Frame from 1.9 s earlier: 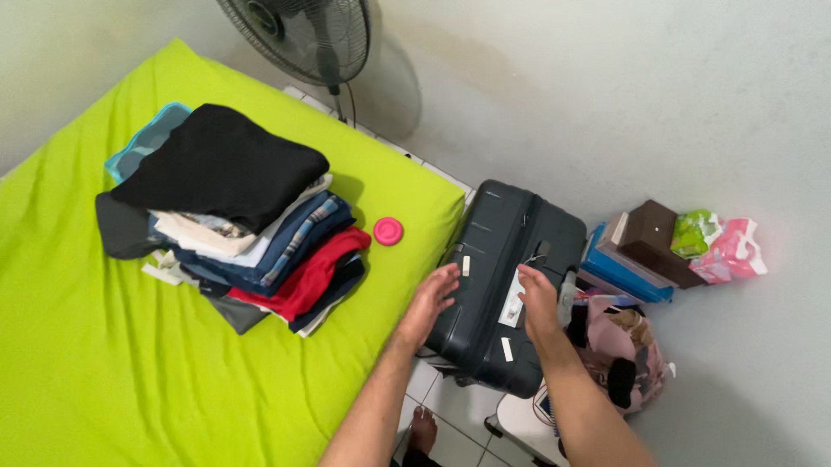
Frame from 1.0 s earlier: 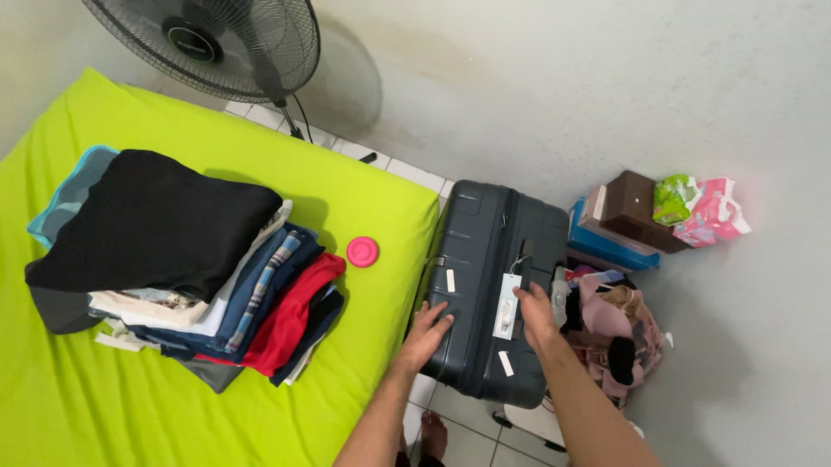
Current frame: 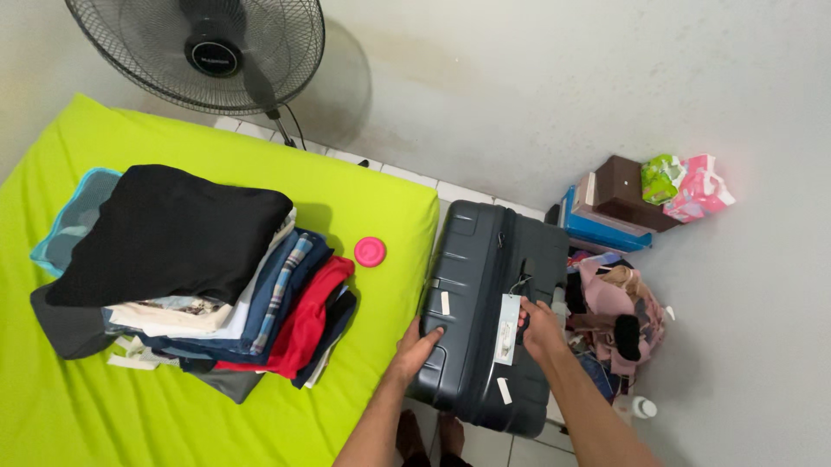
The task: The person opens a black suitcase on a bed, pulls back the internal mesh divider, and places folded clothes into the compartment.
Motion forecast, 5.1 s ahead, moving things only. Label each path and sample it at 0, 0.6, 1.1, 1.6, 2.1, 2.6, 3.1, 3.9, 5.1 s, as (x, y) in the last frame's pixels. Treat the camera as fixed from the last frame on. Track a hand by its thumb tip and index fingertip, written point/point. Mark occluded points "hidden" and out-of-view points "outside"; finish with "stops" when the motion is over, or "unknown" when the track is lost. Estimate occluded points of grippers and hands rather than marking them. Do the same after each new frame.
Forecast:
black hard-shell suitcase: (491, 317) (486, 352) (487, 410) outside outside outside outside outside outside
left hand: (440, 330)/(416, 316) (425, 346)/(398, 332) (402, 398)/(373, 371) outside outside outside outside outside outside
right hand: (522, 298)/(526, 303) (525, 325)/(530, 338) (530, 371)/(528, 386) outside outside outside outside outside outside/(312, 452)

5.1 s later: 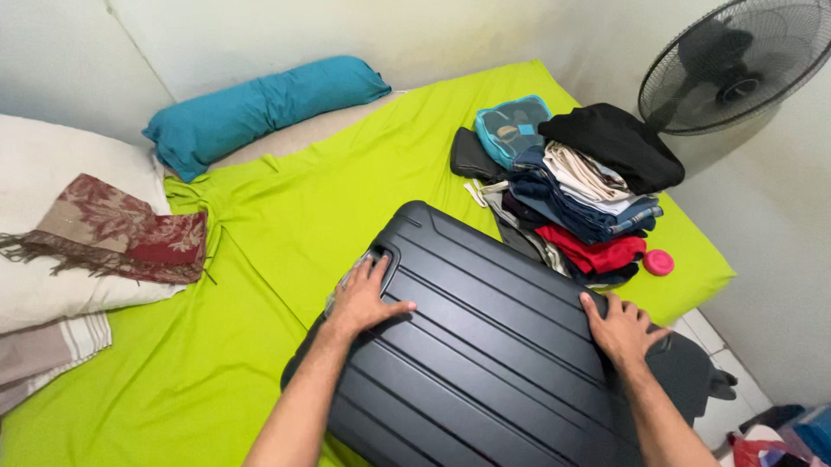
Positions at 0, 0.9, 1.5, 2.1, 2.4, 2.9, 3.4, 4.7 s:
black hard-shell suitcase: (483, 353) (473, 356) (457, 335) (388, 300) (387, 288) (389, 272) (382, 277) (378, 268)
left hand: (408, 309)/(382, 259) (375, 305)/(325, 266) (335, 301)/(281, 288) (263, 312)/(202, 333) (260, 303)/(197, 323) (259, 301)/(193, 322) (207, 372)/(218, 365) (249, 429)/(273, 423)
right hand: (584, 299)/(609, 295) (628, 330)/(712, 353) (599, 298)/(649, 310) (487, 200)/(516, 187) (476, 192)/(501, 183) (461, 179)/(491, 160) (461, 190)/(481, 163) (495, 245)/(516, 224)

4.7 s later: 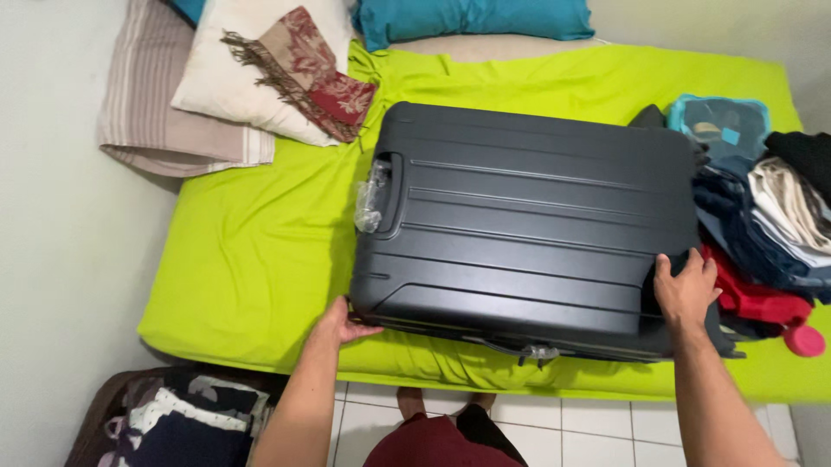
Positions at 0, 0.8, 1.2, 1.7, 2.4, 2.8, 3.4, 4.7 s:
black hard-shell suitcase: (526, 221) (532, 234) (532, 234) (532, 234) (528, 220) (528, 230) (529, 232) (515, 236)
left hand: (347, 297)/(364, 302) (399, 331)/(410, 337) (514, 369)/(507, 362) (500, 359)/(500, 367) (347, 315)/(345, 323) (340, 280)/(345, 284) (393, 254)/(373, 239) (553, 379)/(570, 343)
right hand: (659, 256)/(694, 246) (741, 322)/(739, 319) (721, 360)/(723, 355) (676, 333)/(675, 322) (660, 311)/(661, 309) (666, 322)/(666, 320) (564, 375)/(559, 374) (663, 380)/(663, 376)

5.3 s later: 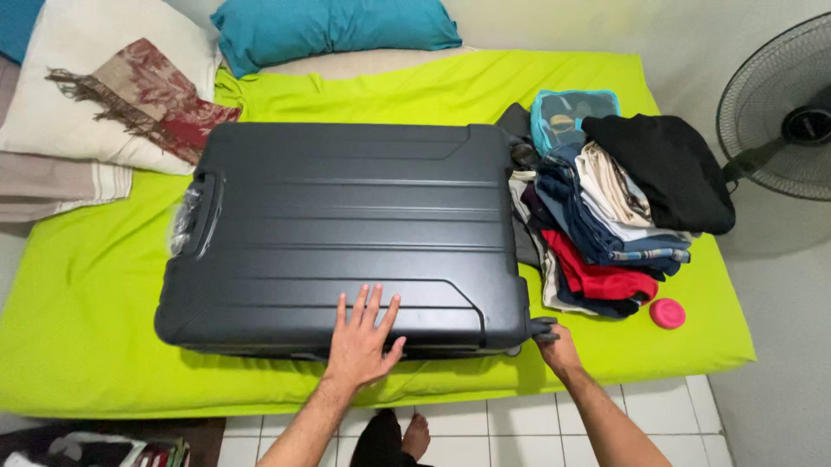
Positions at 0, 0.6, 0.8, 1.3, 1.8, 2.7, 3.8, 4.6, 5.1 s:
black hard-shell suitcase: (348, 236) (345, 248) (352, 245) (347, 238) (339, 231) (346, 230) (344, 235) (352, 192) (352, 192)
left hand: (402, 340)/(396, 295) (420, 275)/(412, 237) (428, 252)/(420, 217) (446, 216)/(437, 182) (463, 199)/(450, 168) (464, 198)/(450, 168) (453, 202)/(441, 177) (298, 192)/(285, 172) (191, 228)/(182, 219)
right hand: (535, 324)/(536, 329) (520, 277)/(517, 274) (518, 255)/(519, 251) (515, 239)/(512, 239) (505, 188)/(502, 190) (492, 156)/(489, 158) (451, 144)/(463, 148) (374, 121)/(376, 121) (323, 168)/(325, 165)

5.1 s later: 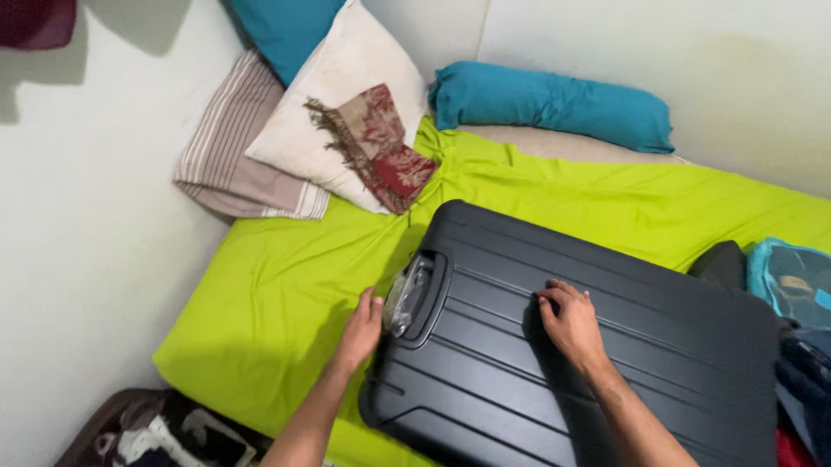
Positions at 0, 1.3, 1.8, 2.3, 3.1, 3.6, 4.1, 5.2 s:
black hard-shell suitcase: (578, 353) (571, 346) (569, 348) (567, 352) (569, 361) (562, 371) (559, 368) (540, 365)
left hand: (380, 303)/(370, 287) (362, 362)/(352, 370) (376, 333)/(366, 336) (395, 278)/(390, 280) (422, 232)/(419, 239) (438, 234)/(433, 239) (442, 233)/(441, 231) (400, 263)/(378, 265)
right hand: (542, 299)/(541, 293) (543, 332)/(541, 323) (548, 309)/(546, 303) (549, 309)/(549, 299) (553, 301)/(553, 293) (541, 304)/(545, 295) (539, 306)/(546, 295) (698, 408)/(748, 390)

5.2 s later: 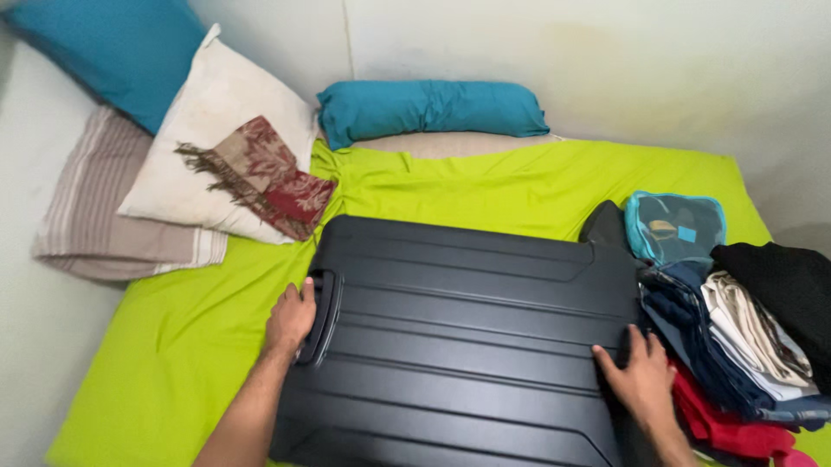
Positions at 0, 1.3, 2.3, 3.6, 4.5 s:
black hard-shell suitcase: (461, 348) (473, 349) (490, 341) (478, 342) (481, 338)
left hand: (310, 282)/(292, 289) (285, 343)/(283, 356) (265, 356)/(285, 361) (263, 377)/(282, 365) (263, 326)/(280, 312)
right hand: (596, 350)/(632, 324) (627, 372)/(639, 377) (648, 334)/(675, 337) (645, 323)/(679, 315) (544, 411)/(525, 399)

